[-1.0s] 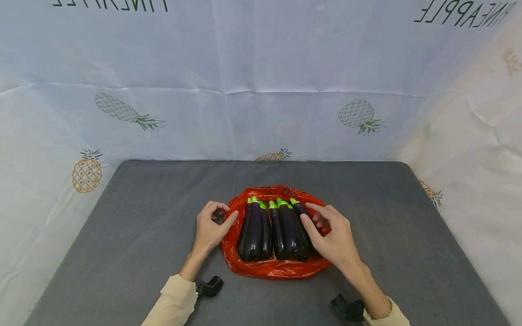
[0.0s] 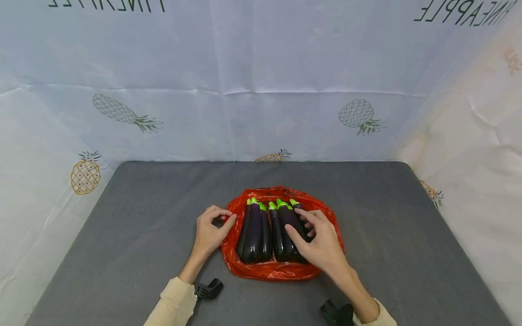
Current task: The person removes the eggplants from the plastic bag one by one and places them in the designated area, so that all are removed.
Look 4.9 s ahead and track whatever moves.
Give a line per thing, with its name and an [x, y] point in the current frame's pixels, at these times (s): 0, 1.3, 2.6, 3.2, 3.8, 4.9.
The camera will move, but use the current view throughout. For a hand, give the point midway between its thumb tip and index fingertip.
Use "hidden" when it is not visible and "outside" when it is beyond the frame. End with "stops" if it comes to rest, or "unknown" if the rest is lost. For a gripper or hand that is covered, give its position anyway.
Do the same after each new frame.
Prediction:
dark purple eggplant with green stem: [289, 228] [292, 220] [348, 196] [345, 202] [344, 204] [342, 205]
right hand: [291, 222] [293, 222] [352, 197] [349, 202] [348, 204] [343, 201]

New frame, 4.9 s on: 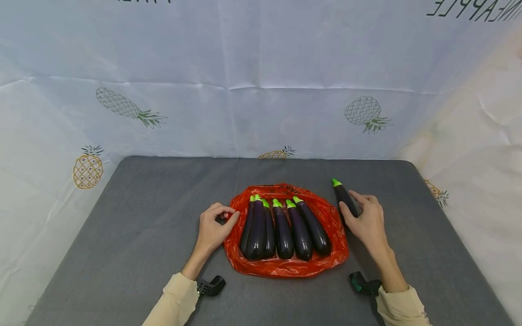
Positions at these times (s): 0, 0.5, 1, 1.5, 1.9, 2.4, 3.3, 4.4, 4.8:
dark purple eggplant with green stem: [257, 228] [257, 228] [257, 228] [257, 228] [257, 228] [257, 228] [257, 228] [281, 212] [298, 208]
right hand: [348, 199] [336, 199] [314, 202] [291, 207] [275, 212] [262, 214] [256, 219] [280, 204] [297, 198]

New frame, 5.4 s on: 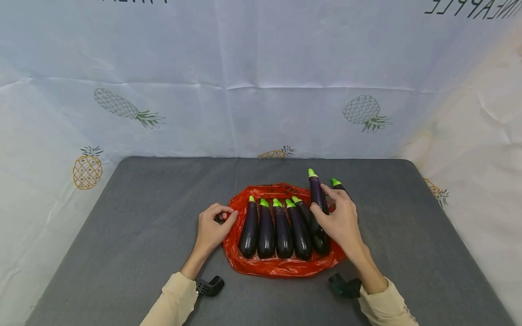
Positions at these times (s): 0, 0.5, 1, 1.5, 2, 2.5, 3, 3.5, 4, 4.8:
dark purple eggplant with green stem: [319, 205] [345, 196] [361, 195] [363, 196] [365, 198] [362, 200] stops
right hand: [319, 197] [349, 190] [365, 190] [367, 192] [369, 195] [364, 197] [365, 195] [355, 192] [336, 199] [317, 211]

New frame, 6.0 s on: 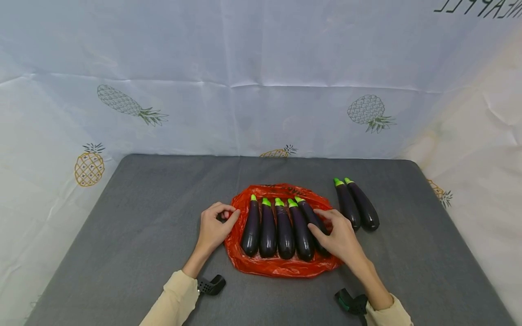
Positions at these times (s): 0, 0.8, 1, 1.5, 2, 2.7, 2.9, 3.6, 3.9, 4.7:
dark purple eggplant with green stem: [315, 224] [316, 224] [316, 223] [316, 219] [326, 212] [350, 198] [357, 196] [374, 195] [380, 195] [379, 199]
right hand: [312, 220] [314, 220] [314, 219] [315, 217] [326, 209] [353, 198] [361, 196] [379, 195] [385, 193] [383, 194]

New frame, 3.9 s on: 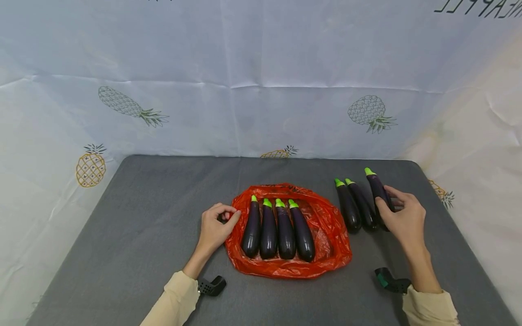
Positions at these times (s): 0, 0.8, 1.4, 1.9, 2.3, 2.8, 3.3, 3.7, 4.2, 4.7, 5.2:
right hand: [386, 194] [384, 195] [381, 197] [381, 197] [380, 195] [362, 196] [338, 204] [320, 215] [304, 222] [300, 225] [301, 226]

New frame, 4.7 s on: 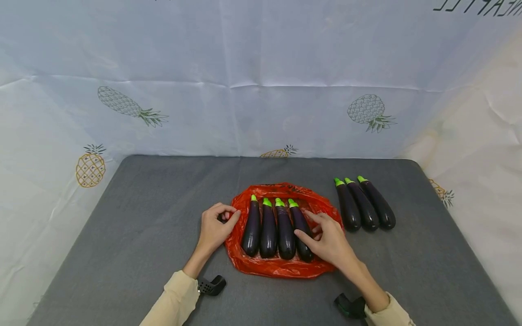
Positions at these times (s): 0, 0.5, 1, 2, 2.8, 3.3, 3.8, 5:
dark purple eggplant with green stem: [302, 230] [303, 230] [303, 228] [310, 222] [329, 210] [343, 203] [358, 195] [387, 189]
right hand: [300, 225] [301, 226] [302, 225] [308, 219] [330, 207] [347, 200] [362, 194] [396, 188]

